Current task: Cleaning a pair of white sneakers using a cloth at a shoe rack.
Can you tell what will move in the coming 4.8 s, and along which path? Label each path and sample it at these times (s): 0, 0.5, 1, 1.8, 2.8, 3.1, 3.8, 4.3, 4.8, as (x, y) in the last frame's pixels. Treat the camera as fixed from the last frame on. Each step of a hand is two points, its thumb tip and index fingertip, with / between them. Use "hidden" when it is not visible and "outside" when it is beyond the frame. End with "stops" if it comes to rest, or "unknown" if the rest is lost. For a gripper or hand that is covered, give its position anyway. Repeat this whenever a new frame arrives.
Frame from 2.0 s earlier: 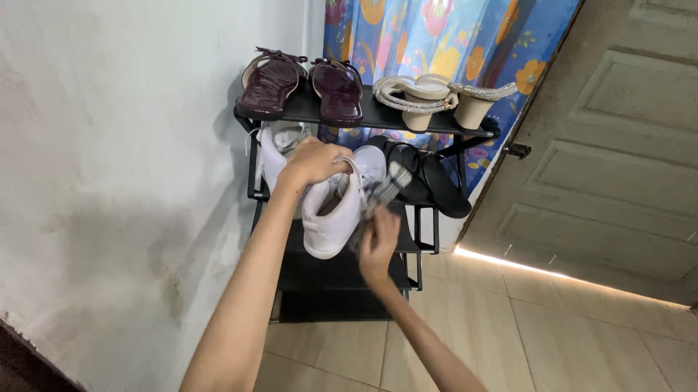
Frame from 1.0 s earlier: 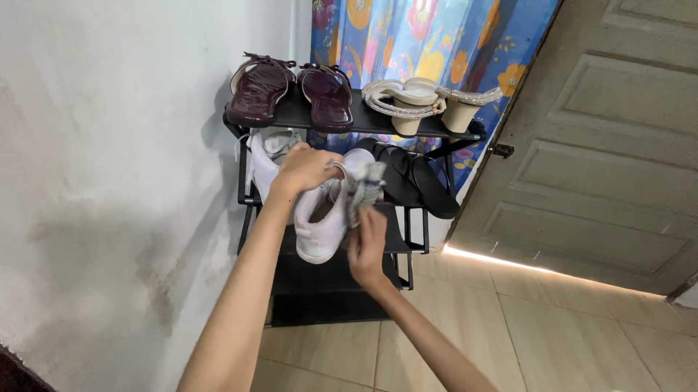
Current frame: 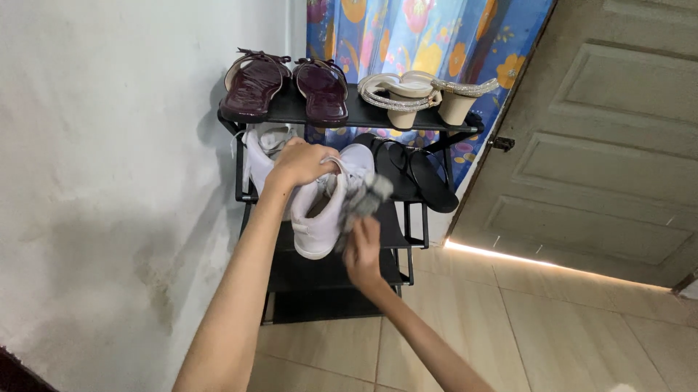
checkered cloth: (364, 203) (359, 215) (369, 197) (371, 175) (370, 230) (315, 266) (345, 245) (365, 225) (377, 184)
right hand: (353, 240)/(353, 223) (346, 249)/(347, 235) (351, 235)/(354, 217) (366, 208)/(368, 186) (357, 209)/(362, 186) (345, 235)/(341, 216) (355, 226)/(363, 198) (373, 195)/(385, 175) (401, 176)/(393, 154)

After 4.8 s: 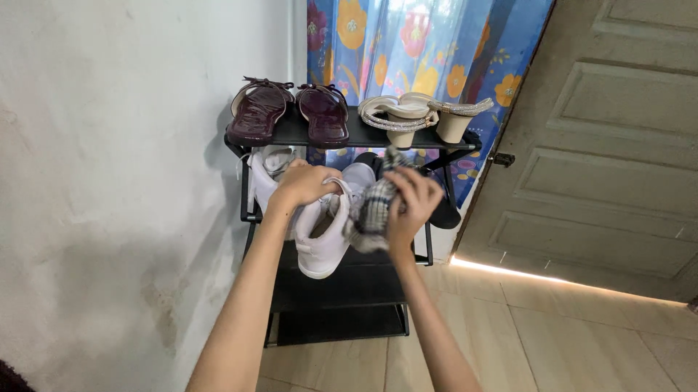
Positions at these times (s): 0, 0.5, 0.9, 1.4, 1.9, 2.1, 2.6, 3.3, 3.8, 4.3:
checkered cloth: (376, 204) (348, 219) (362, 217) (376, 205) (383, 197) (384, 196) (392, 202) (337, 257) (336, 256) (326, 262)
right hand: (399, 196)/(391, 174) (331, 232)/(356, 195) (352, 235)/(368, 211) (380, 215)/(388, 196) (388, 199)/(397, 182) (387, 202)/(401, 182) (402, 201)/(411, 191) (335, 270)/(332, 257) stops

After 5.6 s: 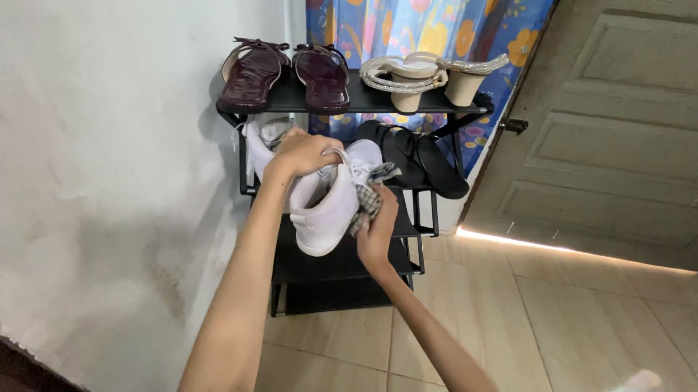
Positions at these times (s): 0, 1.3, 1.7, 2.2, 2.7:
checkered cloth: (370, 198) (365, 191) (322, 244) (341, 227) (339, 222)
right hand: (363, 221)/(369, 192) (350, 227)/(354, 202) (329, 257)/(316, 249) (336, 250)/(330, 242) (334, 251)/(326, 242)

